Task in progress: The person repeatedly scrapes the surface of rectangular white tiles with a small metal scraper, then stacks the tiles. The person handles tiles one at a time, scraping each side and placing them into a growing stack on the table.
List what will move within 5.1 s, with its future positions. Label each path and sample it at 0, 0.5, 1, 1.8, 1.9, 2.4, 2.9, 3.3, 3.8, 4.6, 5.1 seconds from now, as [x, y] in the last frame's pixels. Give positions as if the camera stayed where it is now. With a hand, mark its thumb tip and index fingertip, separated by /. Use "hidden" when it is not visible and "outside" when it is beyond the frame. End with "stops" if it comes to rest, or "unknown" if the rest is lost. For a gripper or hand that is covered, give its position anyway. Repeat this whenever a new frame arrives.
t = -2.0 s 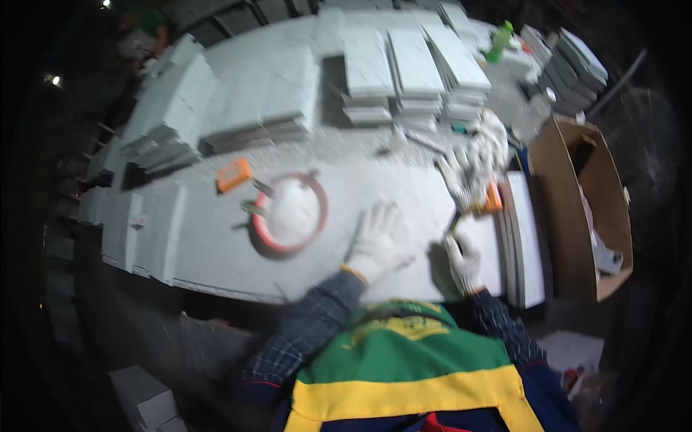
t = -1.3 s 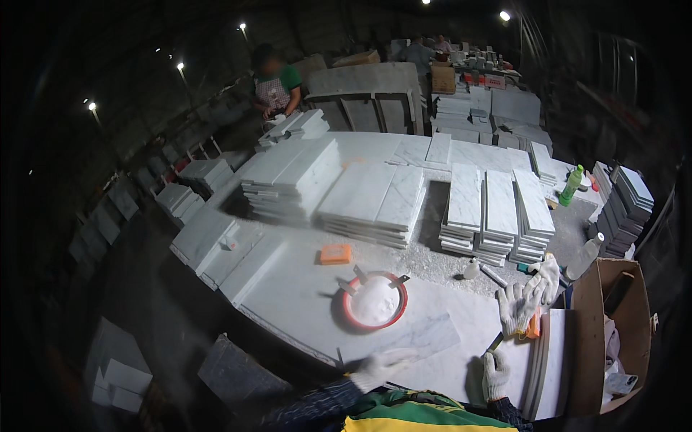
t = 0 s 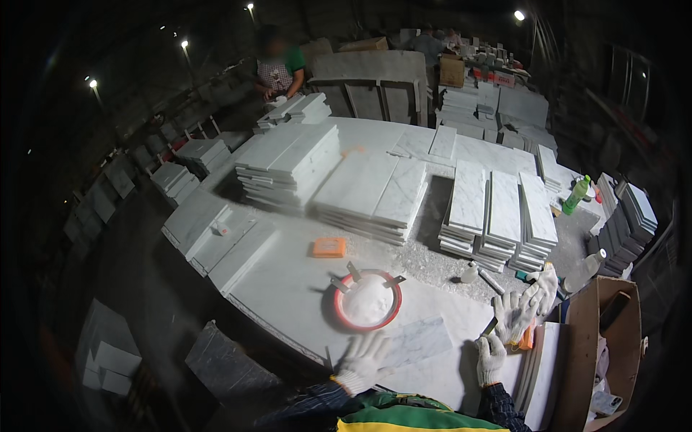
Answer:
white marble tile: [398, 348] [398, 348] [398, 348] [380, 348] [376, 347] [381, 348] [384, 339] stops
small metal scraper: [489, 329] [493, 328] [500, 319] [496, 318] [495, 318] [494, 320] [492, 322] [494, 323] [496, 321] [396, 304] [404, 315]
left hand: [391, 370]/[385, 338] [303, 354]/[291, 337] [319, 368]/[314, 353] [327, 365]/[322, 346] [318, 362]/[312, 343] [327, 366]/[323, 346] [407, 379]/[419, 350] [401, 363]/[412, 347] [382, 368]/[400, 360] [385, 366]/[397, 358] [385, 367]/[394, 353]
right hand: [482, 339]/[479, 339] [487, 338]/[486, 337] [492, 333]/[491, 330] [486, 334]/[487, 330] [485, 334]/[487, 330] [484, 335]/[484, 331] [482, 336]/[485, 332] [484, 337]/[486, 334] [485, 335]/[483, 334] [409, 311]/[405, 307] [417, 327]/[414, 319]

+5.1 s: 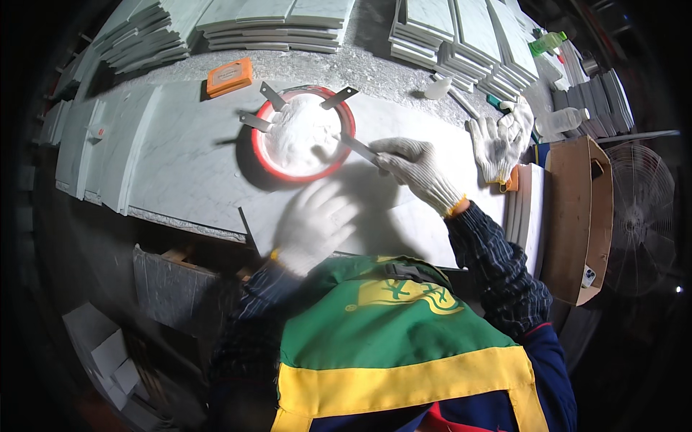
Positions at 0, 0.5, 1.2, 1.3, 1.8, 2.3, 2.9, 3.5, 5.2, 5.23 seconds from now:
small metal scraper: [359, 148] [397, 219] [395, 214] [397, 211] [400, 205] [399, 202] [395, 209] [398, 212] [384, 205] [385, 206]
left hand: [349, 226]/[357, 204] [349, 227]/[345, 201] stops
right hand: [381, 162]/[373, 152] [415, 231]/[409, 221] [413, 226]/[408, 219] [415, 222]/[409, 214] [417, 216]/[408, 207] [410, 221]/[406, 203] [411, 232]/[405, 215] [415, 234]/[407, 217] [401, 227]/[394, 210] [402, 228]/[394, 211]

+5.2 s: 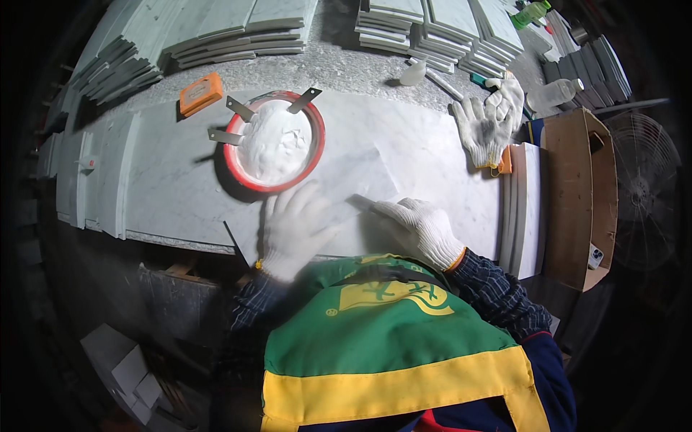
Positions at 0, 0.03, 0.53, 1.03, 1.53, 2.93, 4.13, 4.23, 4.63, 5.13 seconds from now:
small metal scraper: [368, 203] [368, 204] [372, 204] [380, 194] [382, 206] [383, 196] [377, 203] [377, 205] [376, 209] [447, 162]
left hand: [332, 229]/[325, 204] [332, 230]/[325, 204] [332, 230]/[325, 204] [332, 231]/[325, 205] [332, 230]/[325, 205] [333, 229]/[327, 204] [332, 229]/[326, 205] [332, 229]/[326, 205] [334, 228]/[328, 204] [347, 215]/[344, 189]
right hand: [387, 224]/[377, 207] [388, 225]/[378, 208] [394, 226]/[385, 209] [396, 218]/[390, 199] [400, 226]/[391, 209] [402, 215]/[392, 199] [398, 221]/[389, 206] [400, 224]/[390, 208] [394, 225]/[388, 207] [451, 186]/[453, 170]

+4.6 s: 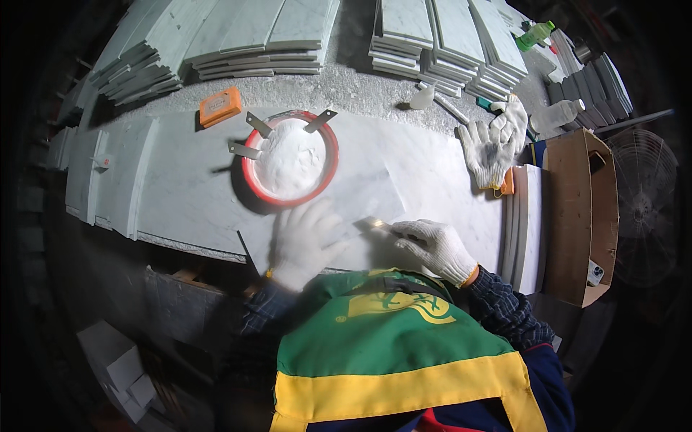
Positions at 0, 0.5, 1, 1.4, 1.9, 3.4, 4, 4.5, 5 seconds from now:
small metal scraper: [384, 227] [453, 183] [460, 180] [459, 180] [454, 177] [457, 177] [456, 177] [456, 177] hidden
small translucent glue bottle: [422, 98] [422, 98] [409, 100] [382, 161] [322, 258] [329, 240] [331, 240] stops
left hand: [343, 243]/[338, 220] [356, 231]/[354, 206] [415, 110]/[402, 88] [380, 174]/[378, 162] [324, 260]/[316, 240] [328, 249]/[324, 233] [330, 249]/[324, 234] [331, 247]/[326, 231] [334, 244]/[328, 228]
right hand: [400, 242]/[395, 224] [455, 207]/[458, 191] [461, 201]/[467, 191] stops

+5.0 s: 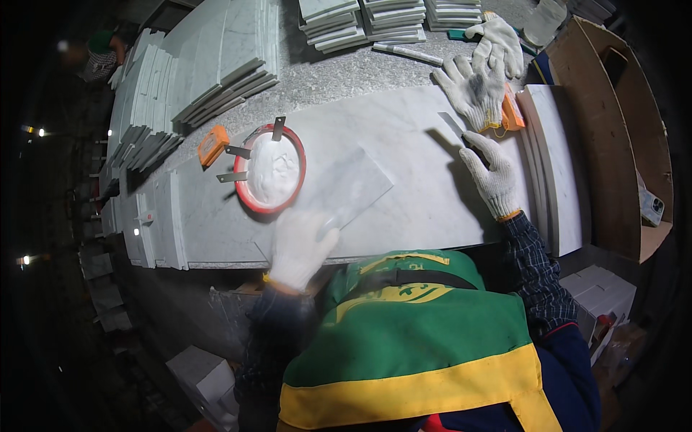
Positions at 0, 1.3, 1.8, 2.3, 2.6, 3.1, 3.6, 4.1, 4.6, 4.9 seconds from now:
small translucent glue bottle: [324, 228] [327, 221] [329, 217] [329, 215] [330, 214] [331, 213] [331, 213] [359, 93] [376, 64] [376, 61]
left hand: [336, 234]/[328, 220] [335, 226]/[328, 216] [338, 222]/[331, 211] [339, 222]/[331, 211] [338, 218]/[332, 211] [338, 217]/[329, 213] [338, 221]/[330, 206] [365, 105]/[353, 93] [379, 78]/[357, 56] [346, 236]/[322, 186]

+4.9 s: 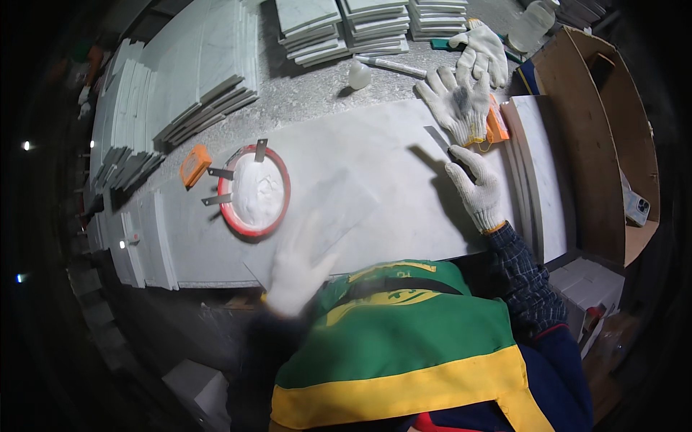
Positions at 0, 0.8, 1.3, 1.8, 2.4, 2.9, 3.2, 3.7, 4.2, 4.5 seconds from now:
white marble tile: [319, 225] [308, 252] [250, 266] [186, 273] [176, 271] [170, 264] [237, 290] [354, 249] [342, 259] [342, 259]
small metal scraper: [439, 140] [369, 156] [393, 155] [277, 163] [232, 185] [275, 176] [411, 123] [462, 175] [458, 170] [465, 168]
left hand: [333, 254]/[307, 206] [319, 275]/[287, 221] [270, 275]/[275, 260] [235, 280]/[236, 260] [237, 268]/[239, 249] [235, 273]/[221, 251] [264, 280]/[264, 250] [319, 223]/[316, 209] [345, 221]/[334, 195] [421, 221]/[413, 178]
right hand: [447, 166]/[451, 149] [381, 176]/[383, 162] [402, 180]/[390, 157] [298, 159]/[296, 153] [257, 187]/[246, 176] [307, 176]/[289, 168] [412, 158]/[407, 128] [461, 196]/[452, 186] [458, 189]/[453, 190] [464, 186]/[458, 186]

